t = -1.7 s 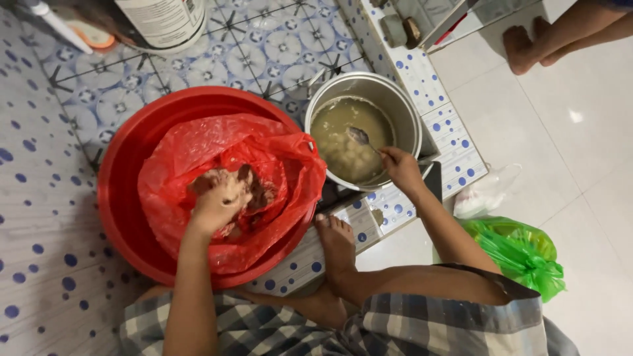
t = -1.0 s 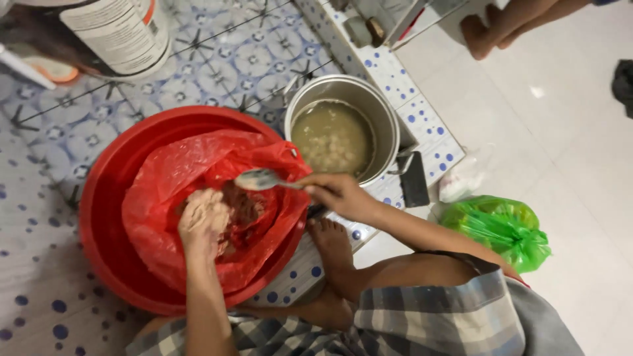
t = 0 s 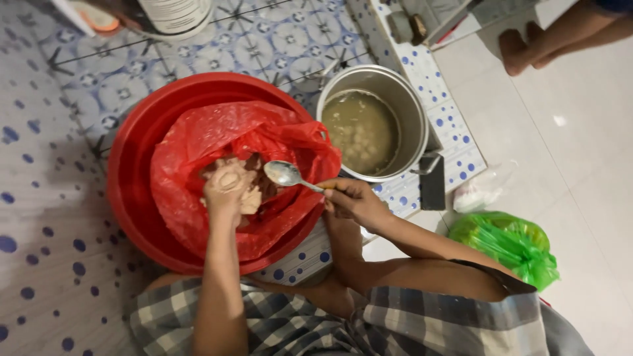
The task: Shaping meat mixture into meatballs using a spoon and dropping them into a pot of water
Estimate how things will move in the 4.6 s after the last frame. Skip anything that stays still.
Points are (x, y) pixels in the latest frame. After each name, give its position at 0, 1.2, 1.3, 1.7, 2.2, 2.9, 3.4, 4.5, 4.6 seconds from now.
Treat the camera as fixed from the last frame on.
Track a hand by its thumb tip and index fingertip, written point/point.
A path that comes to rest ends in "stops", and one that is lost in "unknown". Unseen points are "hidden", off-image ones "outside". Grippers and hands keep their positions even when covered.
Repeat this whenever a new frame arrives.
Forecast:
metal spoon: (302, 183) (310, 183) (310, 183) (308, 184) (308, 187) (308, 184) (307, 185) (291, 171) (281, 170)
handful of meat paste: (235, 187) (238, 191) (237, 190) (238, 191) (241, 187) (242, 184) (238, 185) (249, 183) (252, 185)
left hand: (255, 173)/(238, 165) (231, 173)/(244, 180) (245, 178)/(243, 177) (247, 178)/(244, 182) (261, 180)/(250, 172) (262, 179)/(248, 168) (248, 170)/(252, 178) (275, 180)/(262, 171) (272, 181)/(264, 174)
right hand: (328, 190)/(319, 184) (337, 192)/(327, 187) (336, 192)/(327, 186) (335, 192)/(325, 187) (334, 195)/(322, 189) (334, 194)/(323, 188) (334, 194)/(323, 187) (319, 184)/(305, 173) (311, 184)/(298, 173)

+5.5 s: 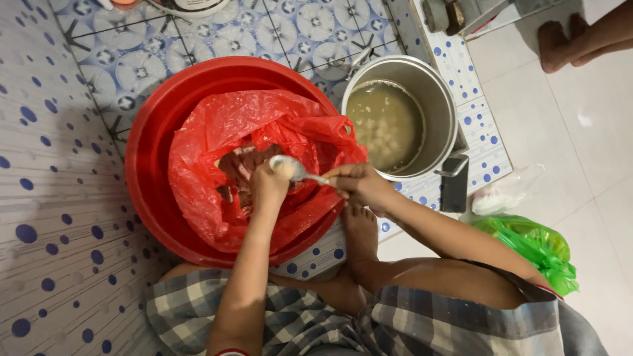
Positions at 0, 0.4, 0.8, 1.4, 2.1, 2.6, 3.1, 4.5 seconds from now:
metal spoon: (306, 176) (388, 128) (388, 136) (383, 141) (352, 147) (348, 151) stops
handful of meat paste: (271, 176) (266, 172) (249, 180) (253, 173) (265, 184) (273, 184) (271, 182) (268, 188)
pale meatball: (285, 170) (375, 118) hidden hidden hidden hidden hidden hidden
left hand: (288, 167)/(285, 170) (280, 173)/(271, 159) (257, 182)/(249, 170) (251, 154)/(253, 156) (285, 175)/(269, 174) (285, 172)/(284, 165) (292, 184)/(282, 175) (285, 181)/(276, 190)
right hand: (332, 180)/(326, 179) (399, 139)/(396, 135) (399, 143)/(394, 139) (396, 148)/(391, 145) (376, 160)/(368, 152) (372, 164)/(364, 156) stops

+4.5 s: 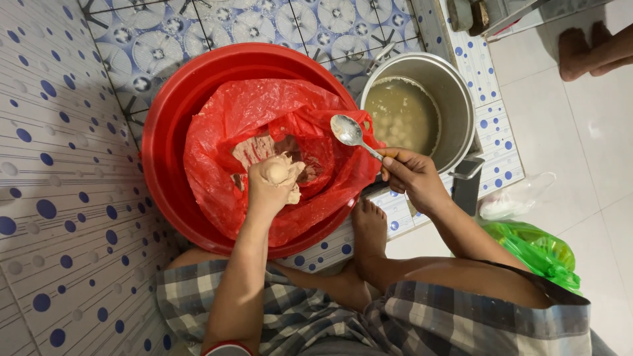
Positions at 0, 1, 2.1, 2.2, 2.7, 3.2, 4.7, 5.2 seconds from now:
metal spoon: (363, 144) (352, 145) (317, 174) (320, 174) (413, 127) (417, 97) (324, 192) (338, 169)
handful of meat paste: (281, 175) (284, 175) (276, 180) (275, 177) (279, 171) (275, 170) (265, 162) (280, 166)
pale meatball: hidden hidden (291, 172) (298, 169) (401, 118) hidden hidden hidden
left hand: (298, 169)/(289, 177) (294, 158)/(298, 153) (290, 169)/(290, 170) (291, 166)/(288, 164) (294, 162)/(288, 172) (292, 153)/(280, 162) (283, 153)/(275, 155) (301, 157)/(293, 151)
right hand: (388, 158)/(378, 150) (379, 161)/(370, 154) (344, 182)/(335, 183) (348, 180)/(341, 179) (420, 140)/(418, 135) (421, 117)/(419, 107) (345, 199)/(336, 196) (355, 180)/(349, 175)

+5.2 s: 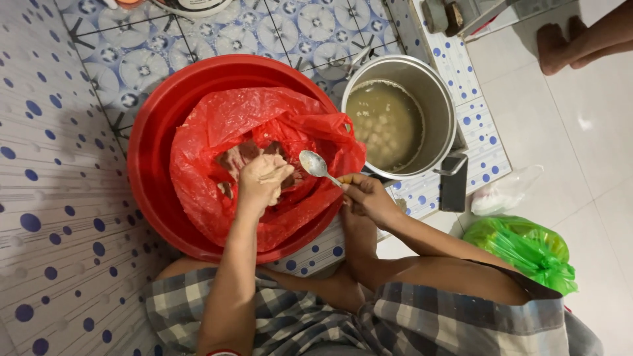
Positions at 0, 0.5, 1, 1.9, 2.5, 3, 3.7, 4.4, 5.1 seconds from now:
metal spoon: (327, 176) (329, 174) (328, 175) (329, 176) (328, 175) (333, 168) (305, 168) (310, 187) (409, 136)
handful of meat paste: (268, 176) (272, 174) (270, 178) (266, 179) (272, 179) (273, 178) (282, 187) (273, 183) (260, 176)
pale meatball: hidden hidden hidden hidden hidden (272, 171) (276, 176) (289, 182) hidden
left hand: (289, 166)/(280, 160) (293, 165)/(280, 169) (290, 172)/(281, 174) (291, 174)/(279, 174) (295, 173)/(287, 168) (300, 175)/(285, 168) (293, 172)/(288, 177) (289, 177)/(290, 179) (271, 167)/(271, 176)
right hand: (344, 186)/(338, 181) (345, 185)/(339, 179) (345, 185)/(339, 181) (346, 186)/(338, 181) (346, 186)/(339, 181) (349, 179)/(342, 173) (336, 185)/(324, 174) (329, 191)/(324, 190) (416, 147)/(413, 141)

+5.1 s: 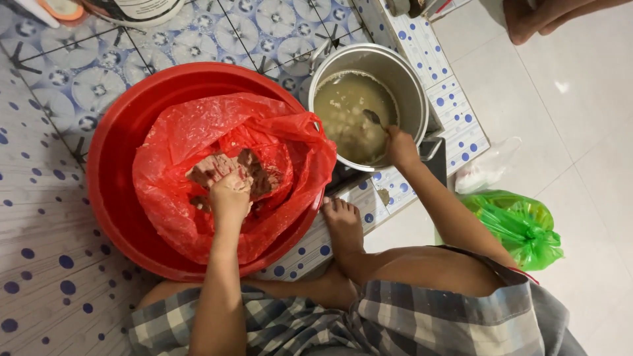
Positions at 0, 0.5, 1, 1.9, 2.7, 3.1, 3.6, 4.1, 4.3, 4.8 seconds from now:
metal spoon: (381, 126) (314, 142) (282, 196) (308, 178) (307, 179) (307, 180) (307, 180) (307, 180) (307, 180) (290, 167)
handful of meat paste: (233, 188) (227, 193) (234, 179) (211, 185) (232, 188) (231, 193) (235, 192) (231, 193) (231, 191) (241, 192)
left hand: (244, 177)/(245, 186) (225, 168)/(217, 183) (271, 172)/(258, 170) (227, 159)/(208, 186) (234, 173)/(243, 179) (256, 184)/(243, 181) (248, 181)/(245, 174) (252, 182)/(242, 187) (226, 176)/(240, 178) (264, 184)/(253, 183)
right hand: (389, 136)/(385, 130) (331, 149)/(325, 143) (300, 195)/(292, 198) (327, 186)/(318, 181) (328, 186)/(320, 183) (329, 187)/(320, 184) (329, 187)/(320, 185) (329, 187)/(320, 184) (328, 187)/(320, 185) (317, 180)/(302, 172)

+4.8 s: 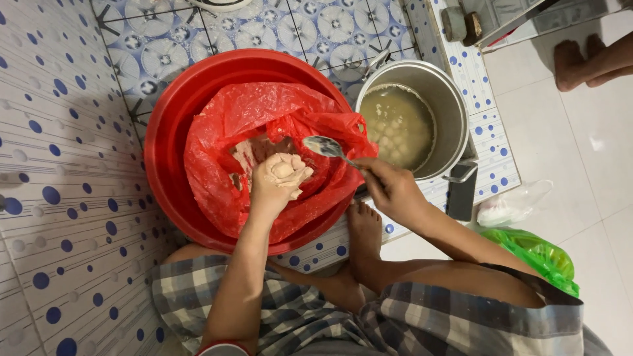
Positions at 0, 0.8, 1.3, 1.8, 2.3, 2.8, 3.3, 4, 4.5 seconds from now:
metal spoon: (342, 156) (327, 160) (318, 166) (322, 185) (403, 133) (394, 114) (319, 195) (342, 164) (340, 165)
handful of meat paste: (285, 172) (290, 172) (293, 181) (287, 180) (276, 173) (276, 171) (284, 172) (268, 161) (278, 171)
pale meatball: hidden hidden (289, 169) (298, 180) (387, 122) hidden hidden hidden hidden
left hand: (308, 169)/(298, 167) (312, 172)/(302, 162) (312, 167)/(303, 174) (303, 175)/(302, 177) (291, 168)/(288, 175) (295, 159)/(282, 172) (305, 169)/(295, 167) (275, 147)/(266, 145) (305, 165)/(291, 174)
right hand: (365, 173)/(353, 163) (355, 176)/(342, 166) (346, 182)/(333, 172) (345, 190)/(338, 189) (411, 144)/(409, 140) (405, 130)/(398, 121) (339, 201)/(331, 196) (365, 172)/(357, 169) (361, 176)/(354, 176)

